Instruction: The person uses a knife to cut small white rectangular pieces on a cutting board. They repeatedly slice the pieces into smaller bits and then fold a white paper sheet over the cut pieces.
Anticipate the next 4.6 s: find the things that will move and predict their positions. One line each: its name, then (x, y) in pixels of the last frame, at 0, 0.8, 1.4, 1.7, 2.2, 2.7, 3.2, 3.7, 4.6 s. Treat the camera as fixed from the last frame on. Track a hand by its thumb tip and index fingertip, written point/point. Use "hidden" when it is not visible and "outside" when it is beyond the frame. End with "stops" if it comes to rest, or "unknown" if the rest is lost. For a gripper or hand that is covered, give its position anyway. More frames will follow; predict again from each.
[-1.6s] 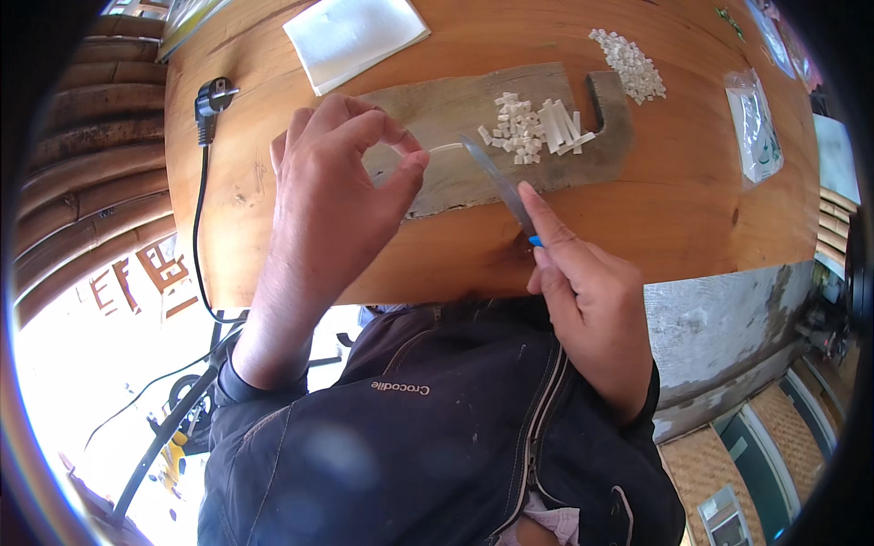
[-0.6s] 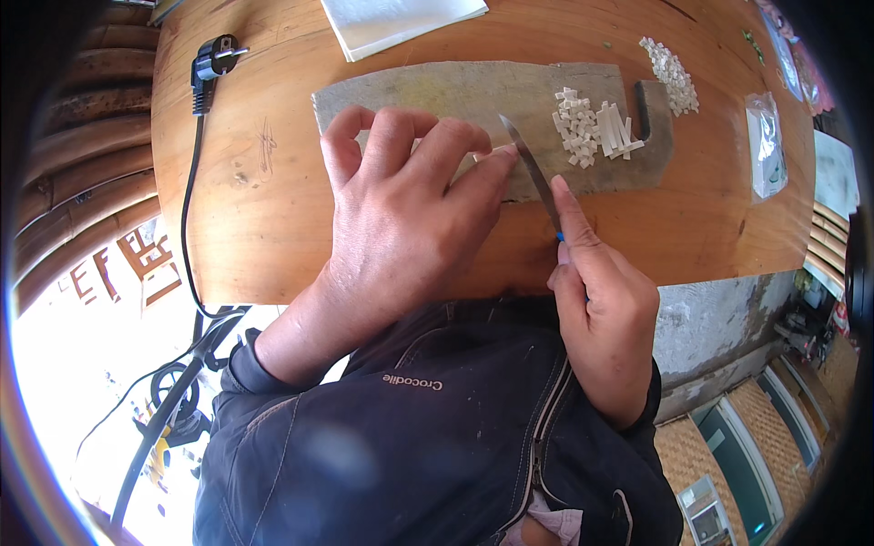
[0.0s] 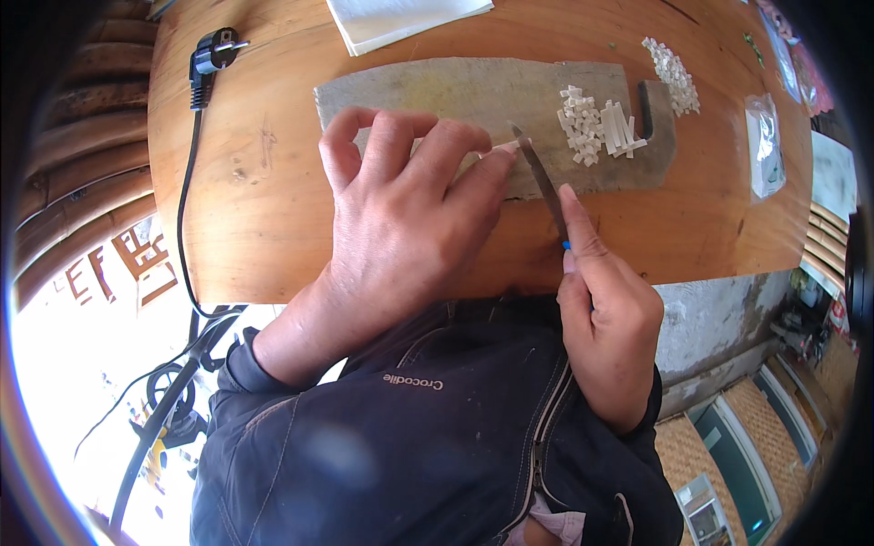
knife with blue handle: (553, 203) (551, 204) (546, 201) (556, 207) (539, 204) (534, 208) (541, 205) (527, 204) (601, 189)
thin white strip: (507, 146) (504, 145) (494, 148) (491, 150) (487, 151) (482, 154) (482, 154) hidden hidden
left hand: (478, 181)/(502, 153) (467, 190)/(499, 160) (463, 192)/(492, 162) (455, 192)/(487, 165) (451, 192)/(483, 165) (440, 191)/(476, 163) (442, 198)/(461, 167) (439, 193)/(465, 164) (434, 166)/(469, 146)
right hand: (576, 269)/(561, 190) (576, 266)/(560, 193) (576, 265)/(551, 190) (580, 268)/(565, 195) (572, 273)/(545, 197) (567, 269)/(542, 197) (566, 274)/(554, 188) (555, 275)/(536, 190) (617, 242)/(616, 178)

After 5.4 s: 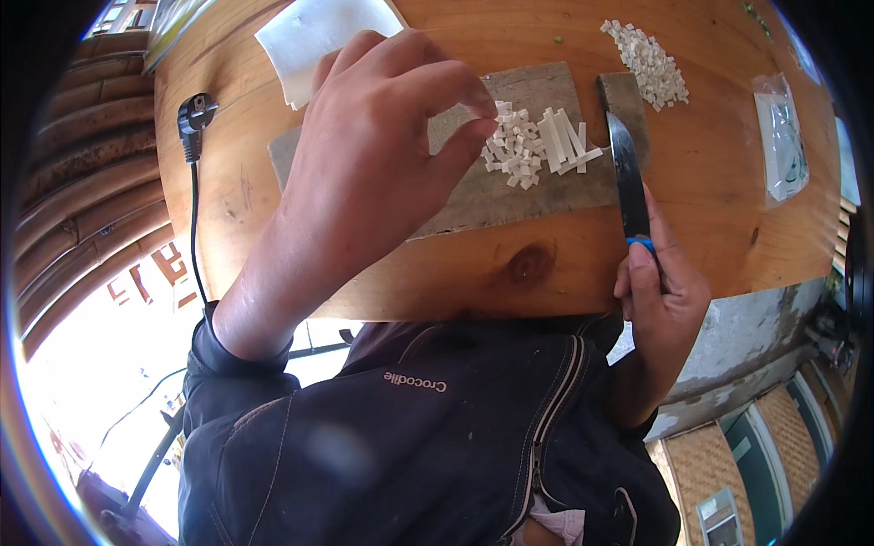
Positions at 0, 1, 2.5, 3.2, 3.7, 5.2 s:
knife with blue handle: (632, 202) (637, 193) (511, 212) (512, 218) (502, 211) (497, 223)
thin white strip: hidden (563, 128) hidden (454, 168) (443, 178) (433, 182)
left hand: (466, 123)/(475, 100) (516, 119)/(520, 103) (430, 206)/(457, 169) (431, 213)/(451, 177) (426, 218)/(446, 185) (417, 221)/(435, 189)
right hand: (635, 243)/(642, 187) (639, 240)/(638, 181) (547, 278)/(509, 194) (546, 283)/(515, 202) (548, 281)/(503, 208) (538, 293)/(494, 217)

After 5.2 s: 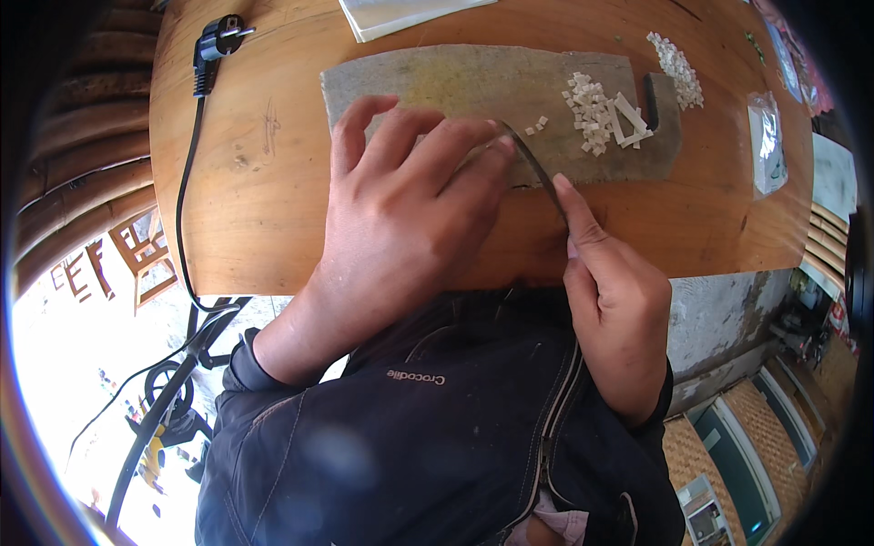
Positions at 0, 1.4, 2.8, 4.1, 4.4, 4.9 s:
knife with blue handle: (550, 190) (537, 198) (679, 161) (647, 180) (573, 176) (569, 173)
thin white strip: hidden hidden (627, 116) (533, 86) (500, 120) (519, 123)
left hand: (471, 182)/(503, 148) (461, 181)/(486, 154) (587, 120)/(632, 98) (479, 76)/(480, 66) (472, 128)/(455, 121) (489, 162)/(524, 131)
right hand: (581, 260)/(555, 182) (563, 265)/(545, 183) (671, 200)/(679, 151) (653, 224)/(655, 164) (587, 232)/(587, 157) (589, 230)/(580, 156)

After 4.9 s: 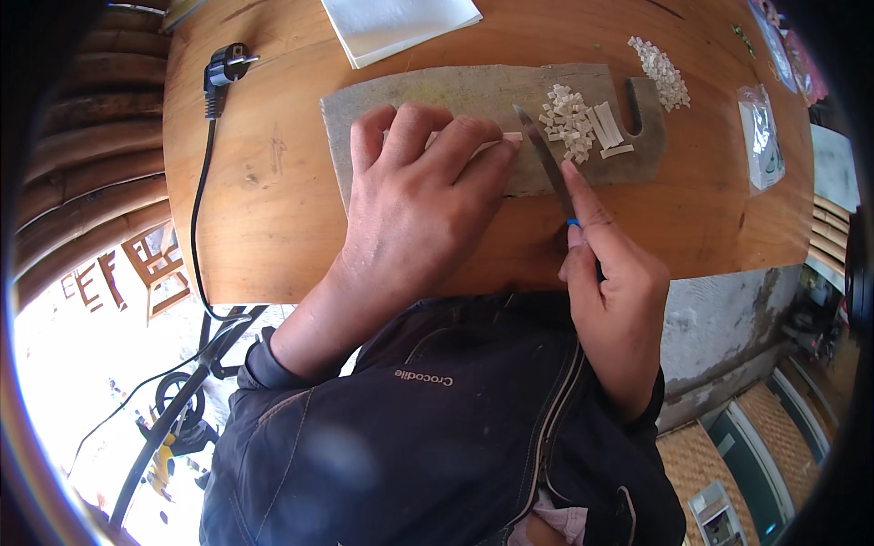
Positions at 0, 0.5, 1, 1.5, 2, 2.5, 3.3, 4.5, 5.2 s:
knife with blue handle: (557, 182) (548, 183) (554, 188) (543, 186) (542, 194) (547, 194) (540, 194) (532, 201) (527, 201)
thin white strip: (507, 136) (509, 137) (508, 136) (501, 136) (497, 138) (494, 139) (490, 140) (481, 144) (477, 146)
left hand: (481, 175)/(511, 143) (485, 176)/(509, 143) (485, 187)/(501, 145) (477, 180)/(503, 145) (476, 177)/(501, 145) (471, 178)/(497, 144) (469, 177)/(492, 149) (460, 179)/(481, 151) (451, 182)/(477, 153)
right hand: (581, 236)/(566, 164) (571, 244)/(552, 167) (575, 258)/(559, 177) (573, 259)/(549, 178) (571, 261)/(547, 180) (570, 253)/(551, 178) (571, 254)/(543, 179) (561, 258)/(535, 184) (560, 260)/(530, 184)

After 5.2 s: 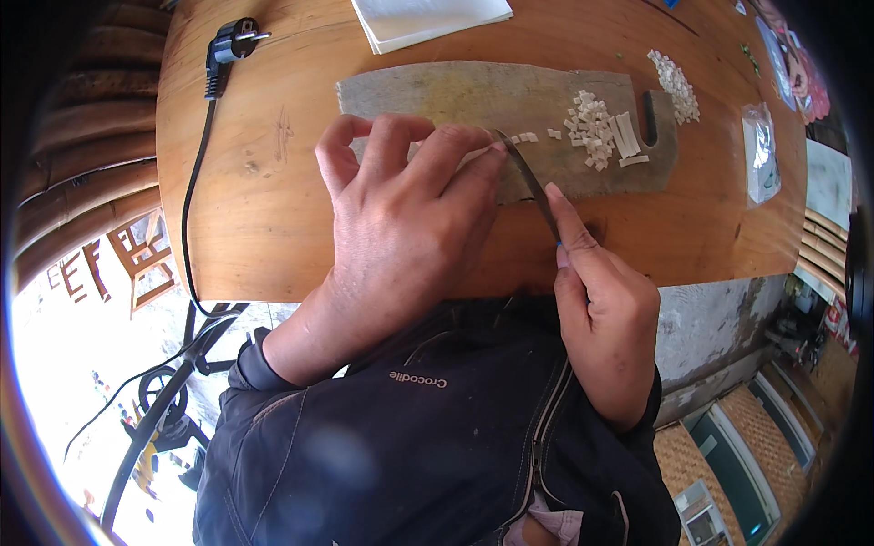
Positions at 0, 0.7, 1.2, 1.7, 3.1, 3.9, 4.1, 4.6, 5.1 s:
knife with blue handle: (542, 203) (522, 195) (657, 166) (659, 173) (540, 168) (556, 179) (573, 174) (577, 188) (563, 184)
thin white strip: hidden hidden (613, 137) (613, 137) (508, 104) (525, 133) (543, 141) stops
left hand: (466, 179)/(496, 152) (449, 144)/(467, 119) (532, 147)/(570, 123) (568, 121)/(573, 105) (467, 103)/(464, 92) (487, 160)/(510, 136) (492, 157)/(515, 136) (500, 167)/(534, 149) (503, 168)/(534, 144)
right hand: (570, 263)/(548, 186) (555, 259)/(542, 183) (656, 209)/(662, 157) (652, 216)/(659, 161) (549, 233)/(564, 161) (575, 260)/(577, 176) (591, 250)/(590, 174) (593, 260)/(590, 183) (579, 266)/(576, 184)

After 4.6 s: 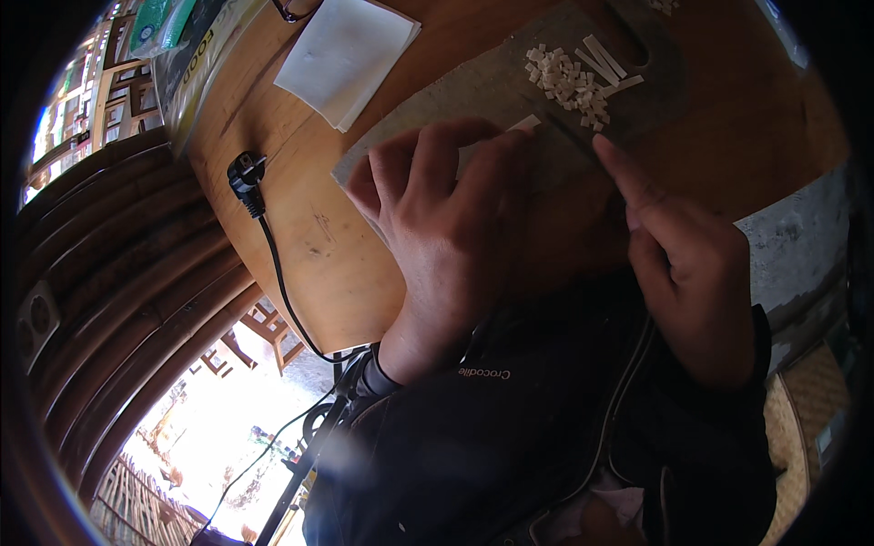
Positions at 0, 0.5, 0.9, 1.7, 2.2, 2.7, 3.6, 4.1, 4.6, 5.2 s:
knife with blue handle: (590, 153) (577, 153) (594, 159) (586, 159) (582, 164) (581, 160) (578, 166) (575, 173) (574, 168) (579, 175)
thin white strip: (522, 126) (519, 125) (520, 126) (513, 132) (510, 135) (508, 136) (506, 140) (499, 143) stops
left hand: (509, 165)/(524, 136) (510, 165)/(523, 130) (510, 175)/(519, 131) (508, 173)/(516, 134) (507, 172)/(517, 135) (513, 182)/(515, 140) (505, 174)/(506, 146) (504, 174)/(510, 152) (499, 184)/(509, 157) (494, 203)/(509, 162)
right hand: (644, 221)/(595, 145) (635, 230)/(583, 151) (648, 230)/(599, 152) (644, 231)/(592, 149) (643, 228)/(585, 151) (644, 234)/(586, 155) (644, 238)/(582, 161) (639, 238)/(578, 164) (632, 231)/(576, 157) (631, 234)/(582, 166)

